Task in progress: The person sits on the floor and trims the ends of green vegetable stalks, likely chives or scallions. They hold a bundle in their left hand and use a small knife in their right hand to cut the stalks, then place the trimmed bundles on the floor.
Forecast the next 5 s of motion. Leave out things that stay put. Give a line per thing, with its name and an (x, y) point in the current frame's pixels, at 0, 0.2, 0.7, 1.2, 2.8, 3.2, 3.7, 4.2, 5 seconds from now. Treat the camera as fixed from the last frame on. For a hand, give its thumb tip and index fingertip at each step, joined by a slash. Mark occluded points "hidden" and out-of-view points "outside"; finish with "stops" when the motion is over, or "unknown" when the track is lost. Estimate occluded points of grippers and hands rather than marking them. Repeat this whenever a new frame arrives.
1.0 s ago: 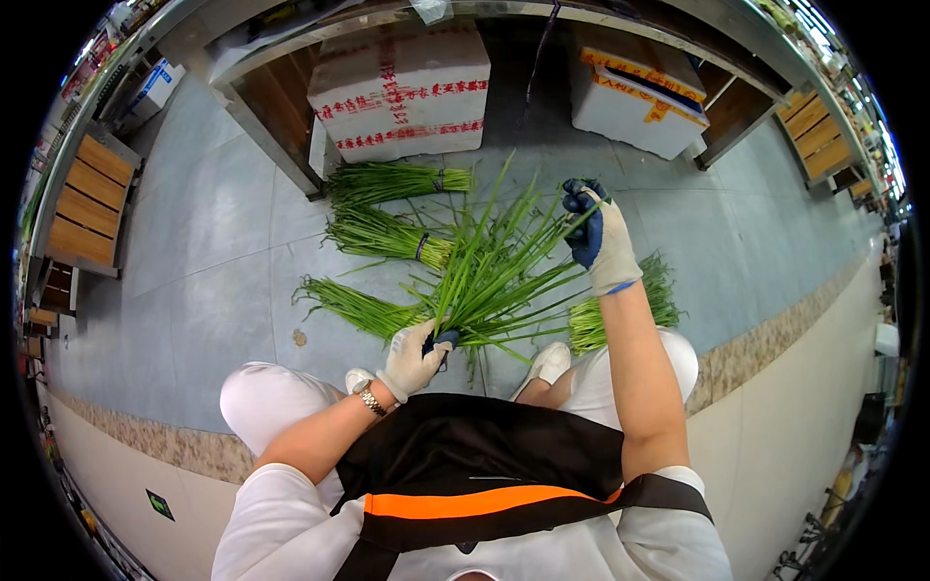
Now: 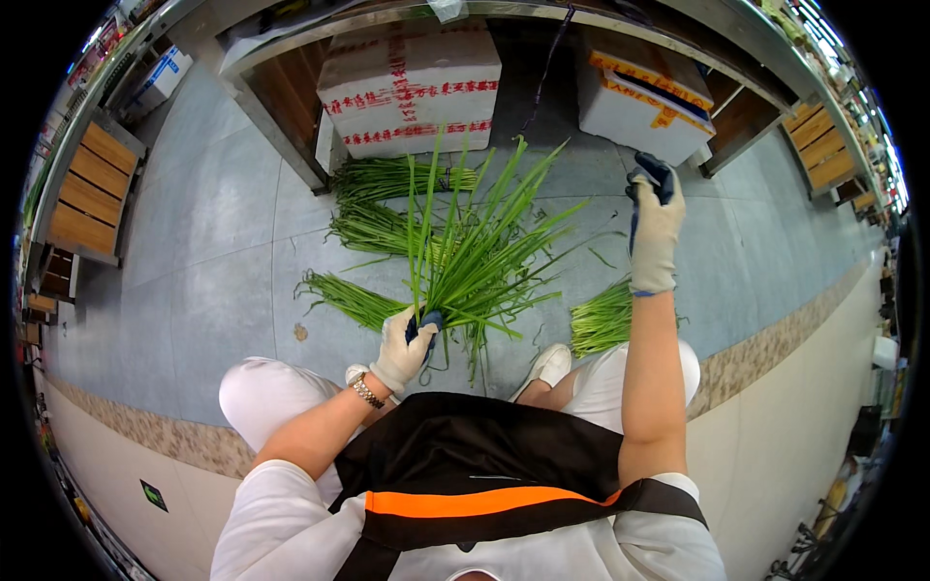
bunch of green chives: (462, 264) (462, 263) (459, 263) (450, 259) (462, 266) (475, 277) (475, 278) (474, 277) (464, 264)
left hand: (437, 325)/(431, 309) (436, 325)/(427, 305) (429, 330)/(422, 308) (426, 320)/(429, 308) (428, 330)/(430, 319) (433, 340)/(432, 321) (438, 344)/(430, 319) (433, 342)/(434, 324) (432, 330)/(435, 315)
right hand: (643, 173)/(639, 166) (584, 196)/(567, 195) (531, 216)/(524, 218) (530, 222)/(522, 221) (608, 176)/(594, 165) (581, 187)/(570, 189) (586, 187)/(579, 183) (595, 184)/(585, 172) (542, 219)/(533, 222)

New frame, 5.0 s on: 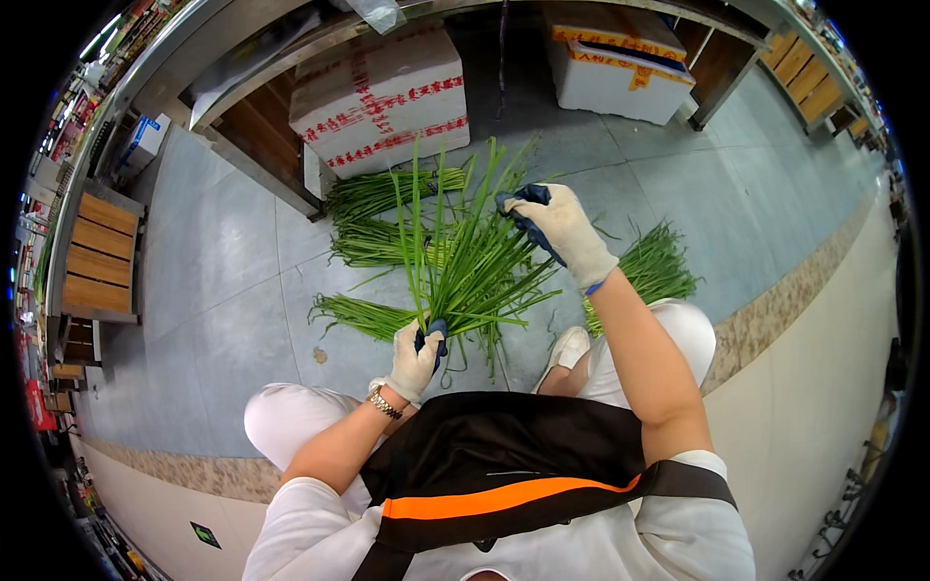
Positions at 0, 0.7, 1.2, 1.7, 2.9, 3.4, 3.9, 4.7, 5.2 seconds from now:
bunch of green chives: (456, 264) (452, 264) (407, 246) (414, 243) (754, 169) (661, 304) (649, 290) hidden hidden
bunch of green chives: (372, 317) (372, 317) (372, 317) (372, 317) (372, 317) (372, 317) (372, 317) (385, 322) (385, 347)
left hand: (435, 334)/(438, 319) (434, 330)/(439, 323) (403, 292)/(433, 293) (433, 299)/(435, 288) (461, 271)/(430, 216) (428, 297)/(415, 255) (428, 302)/(413, 264) (390, 344)/(397, 308) (400, 350)/(404, 327)
right hand: (518, 205)/(511, 210) (522, 194)/(511, 191) (546, 223)/(553, 203) (488, 248)/(488, 222) (731, 186)/(728, 166) (651, 306)/(653, 301) (642, 284)/(635, 285) (509, 226)/(488, 222) (500, 225)/(485, 222)

